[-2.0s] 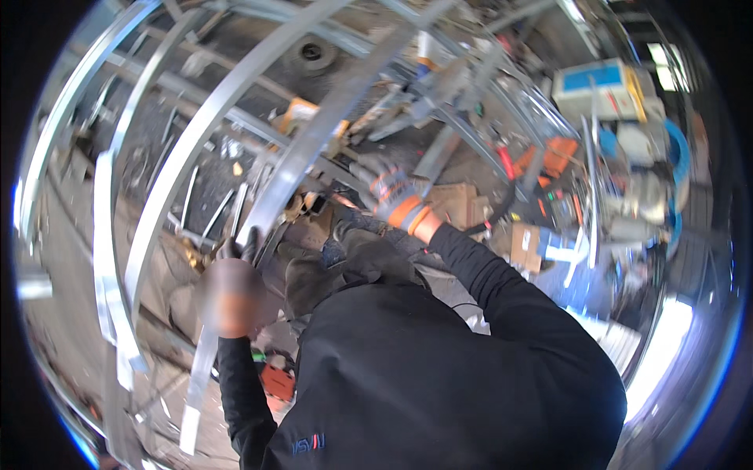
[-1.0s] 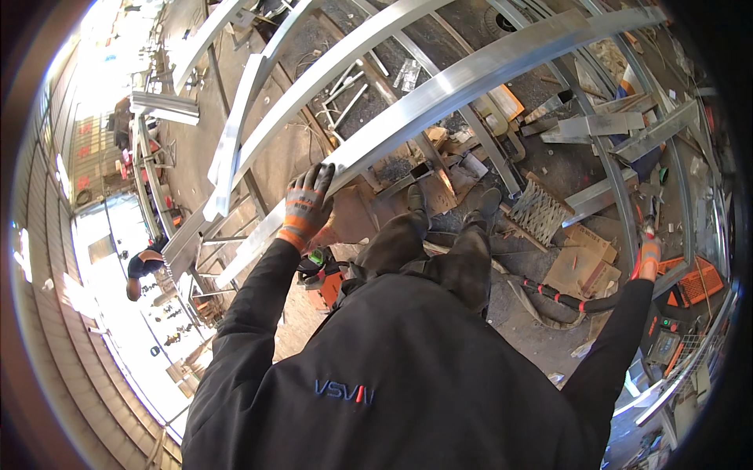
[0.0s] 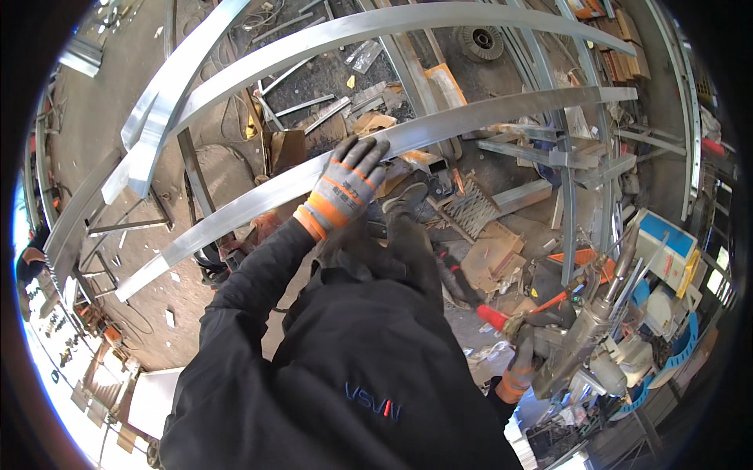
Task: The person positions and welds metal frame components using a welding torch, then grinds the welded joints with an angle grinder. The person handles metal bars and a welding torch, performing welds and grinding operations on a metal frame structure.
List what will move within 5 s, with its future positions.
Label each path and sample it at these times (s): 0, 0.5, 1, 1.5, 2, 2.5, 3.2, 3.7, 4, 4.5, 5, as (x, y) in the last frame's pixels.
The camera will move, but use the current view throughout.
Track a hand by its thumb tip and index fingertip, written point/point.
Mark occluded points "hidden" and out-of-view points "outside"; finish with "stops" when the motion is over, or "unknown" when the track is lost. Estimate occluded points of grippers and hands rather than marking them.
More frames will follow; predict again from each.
handheld welding torch: (582, 333) (459, 226) (445, 224) (443, 225) (435, 212) (428, 199) (425, 193) (430, 200) (433, 204) (439, 210) (443, 216)
bent metal tube with welded seam: (398, 140) (381, 137) stops
left hand: (372, 182)/(380, 166) (370, 183)/(380, 158) (375, 190)/(394, 169) (372, 187)/(397, 165) (371, 189)/(385, 171) (371, 193)/(387, 169) (374, 194)/(379, 179) (371, 197)/(372, 184) (372, 199)/(366, 179) (307, 160)/(306, 147) (307, 159)/(306, 146)
right hand: (519, 331)/(548, 324) (494, 247)/(457, 232) (431, 271)/(441, 239) (430, 270)/(443, 241) (472, 255)/(433, 238) (477, 236)/(428, 220) (485, 239)/(426, 210) (488, 245)/(430, 216) (491, 248)/(434, 220) (495, 250)/(439, 226) (496, 251)/(442, 230)

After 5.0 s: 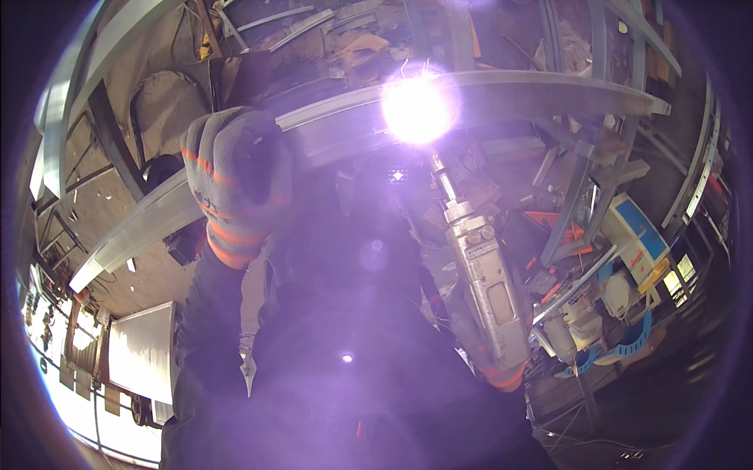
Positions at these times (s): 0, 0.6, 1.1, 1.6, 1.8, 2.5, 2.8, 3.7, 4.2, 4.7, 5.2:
handheld welding torch: (478, 250) (476, 252) (474, 253) (475, 259) (472, 255) (493, 228) (521, 239) (523, 253) (489, 230) (470, 216) (466, 212)
bent metal tube with welded seam: (414, 108) (413, 111) (415, 112) (417, 111) (415, 110) (412, 109) (410, 108) (399, 74) (399, 81) stops
left hand: (266, 133)/(264, 117) (269, 132)/(265, 117) (266, 130)/(267, 115) (271, 134)/(267, 117) (272, 135)/(268, 118) (279, 136)/(272, 118) (315, 160)/(315, 100) (303, 117)/(305, 61) (300, 131)/(303, 68) stops
right hand: (529, 308)/(469, 262) (529, 310)/(473, 270) (530, 310)/(472, 277) (526, 307)/(475, 259) (458, 316)/(472, 252) (487, 289)/(486, 247) (507, 289)/(500, 255) (497, 301)/(493, 261) (497, 303)/(495, 263) (478, 289)/(480, 247) (469, 285)/(474, 242)

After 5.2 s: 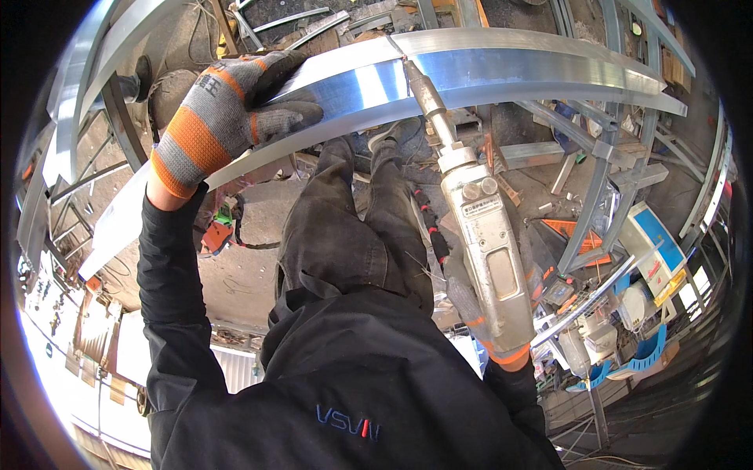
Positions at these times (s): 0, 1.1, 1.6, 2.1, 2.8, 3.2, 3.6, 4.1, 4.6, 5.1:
handheld welding torch: (476, 209) (478, 216) (558, 274) (546, 310) (516, 298) (548, 334) (553, 351) (553, 353) (539, 369) (561, 364)
bent metal tube with welded seam: (402, 68) (402, 68) (396, 65) (400, 157) (403, 139) (417, 125) (417, 119) (413, 126) (399, 112) (392, 96)
left hand: (301, 122)/(299, 58) (298, 123)/(297, 59) (283, 96)/(288, 78) (283, 182)/(305, 169) (307, 204)/(328, 150) (301, 207)/(329, 134) (309, 188)/(337, 114) (298, 186)/(334, 115) (290, 166)/(314, 94) (285, 163)/(313, 92)
right hand: (477, 287)/(484, 242) (477, 290)/(488, 243) (513, 323)/(533, 280) (501, 347)/(527, 307) (483, 337)/(523, 304) (495, 364)/(547, 344) (497, 376)/(551, 365) (490, 378)/(543, 373) (492, 392)/(546, 366) (513, 376)/(551, 368)

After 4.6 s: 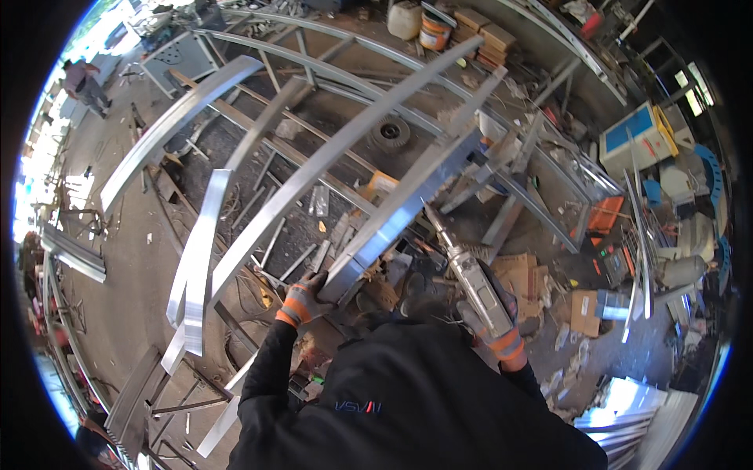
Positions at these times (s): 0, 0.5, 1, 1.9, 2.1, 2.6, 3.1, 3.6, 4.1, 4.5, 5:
handheld welding torch: (471, 276) (518, 268) (586, 226) (534, 210) (536, 211) (541, 215) hidden hidden hidden hidden hidden
bent metal tube with welded seam: (359, 258) (350, 254) (347, 253) (321, 252) (321, 253) (332, 254) (342, 257) (320, 285) (326, 318) (355, 400) (389, 457)
left hand: (332, 306)/(324, 272) (327, 301)/(323, 270) (332, 303)/(316, 275) (311, 312)/(284, 300) (311, 312)/(284, 299) (319, 310)/(295, 298) (333, 296)/(308, 290) (319, 337)/(292, 331) (395, 393)/(372, 407) (428, 423)/(414, 441) (426, 458)/outside
right hand: (464, 310)/(473, 271) (498, 304)/(512, 277) (574, 241)/(582, 233) (537, 215)/(539, 220) (537, 218)/(540, 222) (557, 237)/(555, 231) (517, 219)/(526, 207) (440, 276)/(431, 254) (413, 296)/(394, 282) (420, 361)/(397, 360) (412, 422)/(393, 424)

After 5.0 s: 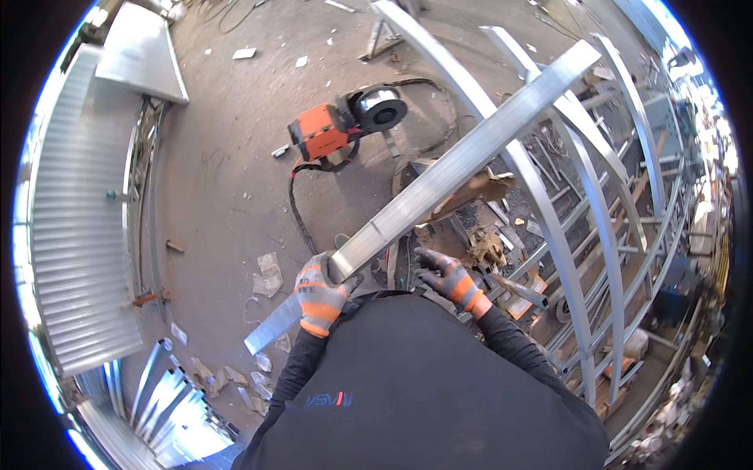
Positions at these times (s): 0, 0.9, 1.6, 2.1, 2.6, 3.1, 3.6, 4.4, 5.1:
bent metal tube with welded seam: (379, 231) (166, 183) (133, 116) (159, 71) (144, 65) (152, 64) (150, 65) (149, 66) (185, 55)
left hand: (358, 278)/(331, 257) (154, 233)/(143, 220) (121, 147)/(111, 132) (169, 102)/(170, 89) (154, 71)/(155, 57) (160, 71)/(162, 60) (160, 70)/(162, 62) (161, 72)/(163, 61) (181, 87)/(192, 65)
right hand: (420, 276)/(418, 251) (190, 135)/(184, 151) (143, 106)/(152, 92) (126, 71)/(131, 58) (134, 71)/(135, 52) (138, 69)/(143, 52) (135, 68)/(140, 52) (137, 68)/(141, 50) (202, 7)/(215, 2)

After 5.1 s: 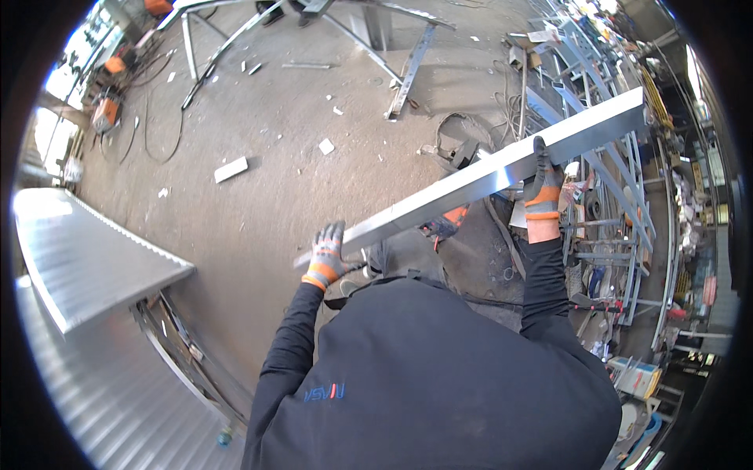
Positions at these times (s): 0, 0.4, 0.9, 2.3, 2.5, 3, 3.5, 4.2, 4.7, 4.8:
bent metal tube with welded seam: (400, 215) (425, 152) (442, 55) (559, 38) (571, 40) (571, 29) (538, 4) outside outside outside
curved square metal tube: (590, 111) (590, 111) (590, 111) (590, 111) (590, 111) (612, 123) (612, 59) (593, 43) (591, 48) (592, 40)
short shiny metal tube: (632, 220) (632, 220) (632, 220) (610, 166) (608, 167) (611, 160) (611, 160) hidden hidden hidden
left hand: (363, 264)/(340, 222) (377, 195)/(370, 171) (429, 68)/(421, 57) (549, 28)/(549, 28) (561, 29)/(561, 30) (561, 22)/(561, 22) (531, 1)/outside outside outside outside
right hand: (535, 147)/(542, 140) (516, 114)/(519, 109) (484, 72)/(481, 74) (593, 150)/(605, 157) (592, 149)/(601, 161) (589, 117)/(594, 130) (591, 59)/(597, 66) (584, 50)/(589, 55) (581, 52)/(585, 58) (578, 42)/(582, 45)

